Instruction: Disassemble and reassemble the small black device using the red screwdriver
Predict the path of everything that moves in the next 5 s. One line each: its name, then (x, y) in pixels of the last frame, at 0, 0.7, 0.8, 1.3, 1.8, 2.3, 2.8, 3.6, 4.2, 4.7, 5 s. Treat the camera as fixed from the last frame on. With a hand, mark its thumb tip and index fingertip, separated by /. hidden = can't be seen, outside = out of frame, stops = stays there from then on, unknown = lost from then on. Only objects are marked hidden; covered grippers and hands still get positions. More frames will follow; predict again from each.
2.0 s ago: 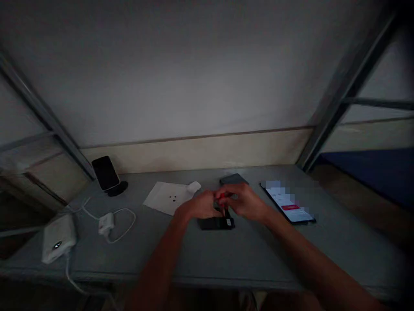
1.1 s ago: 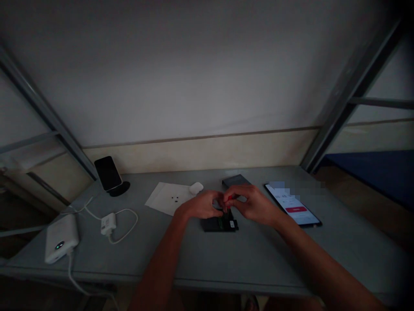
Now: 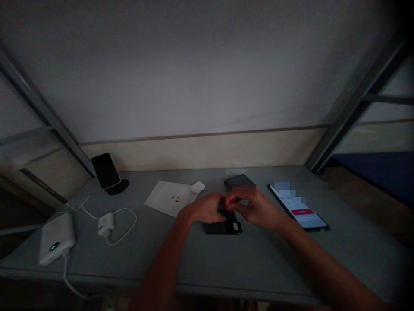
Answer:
left hand: (226, 221)/(231, 215) (227, 220)/(232, 214) (227, 220)/(232, 214) (228, 220)/(232, 213) (227, 219)/(232, 214) (227, 220)/(232, 214) (227, 219)/(231, 214) (234, 218)/(228, 211) (236, 215)/(233, 211) stops

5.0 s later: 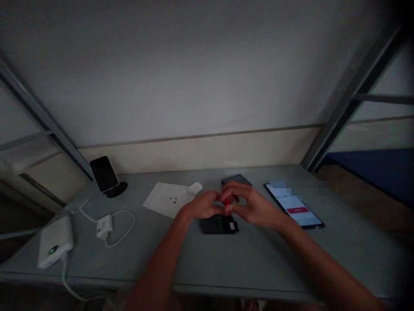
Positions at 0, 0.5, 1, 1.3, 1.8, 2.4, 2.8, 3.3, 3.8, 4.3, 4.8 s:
red screwdriver: (228, 201) (227, 204) (227, 202) (225, 203) (224, 203) (228, 191) (230, 187) (223, 192) (222, 193) hidden hidden
dark gray device cover: (237, 180) (237, 180) (237, 180) (237, 180) (237, 180) (237, 180) (237, 180) (237, 180) (237, 180) (235, 186) (229, 201)
left hand: (235, 216)/(232, 214) (232, 213)/(229, 214) (203, 196)/(203, 194) (172, 203)/(175, 204) (172, 203)/(174, 206) (208, 205)/(207, 208) (211, 200)/(211, 202) (208, 201)/(210, 205) (195, 196)/(195, 199) (181, 206)/(185, 202) (212, 239)/(205, 210)
right hand: (224, 207)/(224, 207) (226, 205)/(221, 208) (227, 203)/(223, 210) (225, 205)/(219, 209) (223, 206)/(217, 206) (226, 192)/(222, 188) (228, 188)/(225, 184) (223, 192)/(220, 189) (228, 196)/(218, 197) (239, 197)/(233, 182) (230, 206)/(225, 196)

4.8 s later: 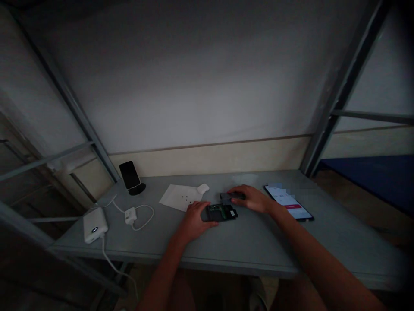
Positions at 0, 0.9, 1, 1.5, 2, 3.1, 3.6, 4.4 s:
black device body with circuit board: (220, 213) (222, 212) (224, 210) (225, 209) (232, 194) stops
dark gray device cover: (231, 197) (221, 207) (224, 205) (225, 204) (231, 187) stops
left hand: (217, 227)/(211, 204) (187, 199)/(190, 197) (185, 200)/(187, 200) (194, 198)/(194, 202) (219, 183)/(221, 184) (225, 190)/(224, 192) (225, 189)/(225, 190) (224, 188)/(225, 188)
right hand: (232, 200)/(228, 194) (225, 219)/(218, 202) (227, 216)/(219, 201) (228, 213)/(222, 198) (239, 182)/(236, 183) (227, 172)/(225, 172) (225, 176)/(220, 174) (225, 176)/(220, 173)

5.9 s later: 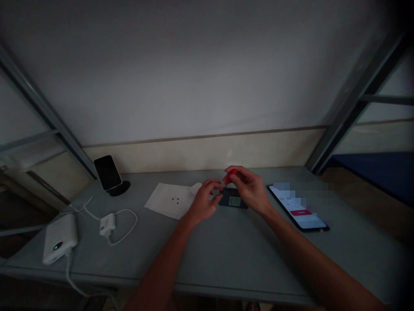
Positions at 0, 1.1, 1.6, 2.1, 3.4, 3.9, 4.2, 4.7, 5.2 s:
red screwdriver: (230, 175) (225, 179) (225, 177) (238, 173) (228, 179) (227, 179) (229, 178) (261, 169) (254, 174)
black device body with circuit board: (233, 200) (229, 200) (227, 201) (234, 202) (234, 202) (234, 202) (234, 202) (247, 200) (248, 201)
dark gray device cover: (232, 192) (228, 193) (226, 194) (233, 194) (233, 194) (233, 194) (233, 194) (251, 193) (251, 195)
tiny black screw: (177, 204) (177, 204) (177, 204) hidden (210, 188) (212, 188) (216, 187) hidden hidden
left hand: (222, 196)/(224, 191) (223, 197)/(226, 193) (223, 198)/(227, 193) (176, 199)/(178, 201) (209, 189)/(208, 189) (212, 189)/(212, 190) (217, 189)/(216, 191) (244, 182)/(250, 185) (249, 192)/(251, 195)
right hand: (229, 175)/(226, 172) (225, 179)/(217, 176) (220, 180)/(219, 175) (235, 171)/(235, 164) (227, 180)/(229, 177) (226, 181)/(228, 179) (228, 181)/(228, 178) (261, 165)/(262, 161) (248, 175)/(248, 172)

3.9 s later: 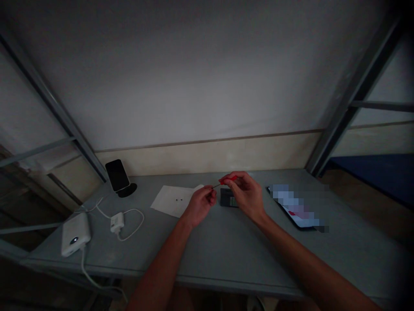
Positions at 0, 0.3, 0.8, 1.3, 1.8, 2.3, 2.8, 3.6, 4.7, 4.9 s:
red screwdriver: (226, 180) (228, 179) (257, 170) (251, 175) stops
black device body with circuit board: (230, 199) (230, 199) (244, 198) stops
dark gray device cover: (228, 191) (228, 191) (246, 191) (247, 193) stops
left hand: (213, 189)/(213, 190) (218, 189)/(217, 192) (243, 183)/(248, 185) (247, 192)/(250, 195) (248, 192)/(250, 194) (243, 192)/(249, 195) (244, 193)/(248, 195) (243, 193)/(248, 194) (248, 189)/(249, 186) (247, 189)/(249, 191)
right hand: (225, 181)/(227, 179) (227, 181)/(227, 178) (256, 166)/(258, 163) (246, 176)/(246, 173) (244, 177)/(243, 177) (243, 178)/(243, 177) (247, 177)/(246, 177) (243, 181)/(243, 179) (248, 175)/(247, 175) (247, 176)/(244, 176)

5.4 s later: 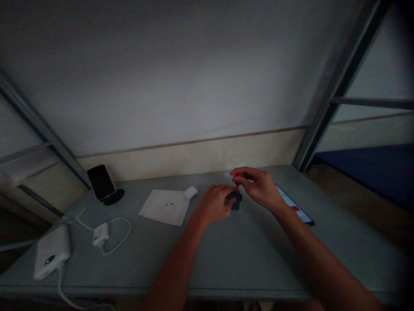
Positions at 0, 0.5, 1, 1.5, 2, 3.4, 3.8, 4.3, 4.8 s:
black device body with circuit board: (234, 202) (230, 200) (229, 200) (227, 200) (220, 202) (220, 199) (225, 202) (223, 201) (228, 208)
dark gray device cover: (234, 195) (230, 194) (229, 193) (225, 193) (219, 193) (219, 192) (225, 209) (222, 199) (226, 206)
left hand: (234, 200)/(240, 193) (229, 198)/(236, 191) (228, 198)/(234, 191) (226, 196)/(230, 187) (164, 204)/(167, 205) (203, 185)/(204, 188) (207, 188)/(204, 189) (204, 188)/(209, 188) (207, 184)/(212, 187)
right hand: (234, 178)/(231, 176) (232, 177)/(229, 176) (230, 178)/(226, 174) (231, 176)/(228, 172) (233, 175)/(230, 171) (226, 196)/(221, 187) (228, 192)/(225, 193) (220, 206)/(217, 199) (230, 179)/(225, 176)

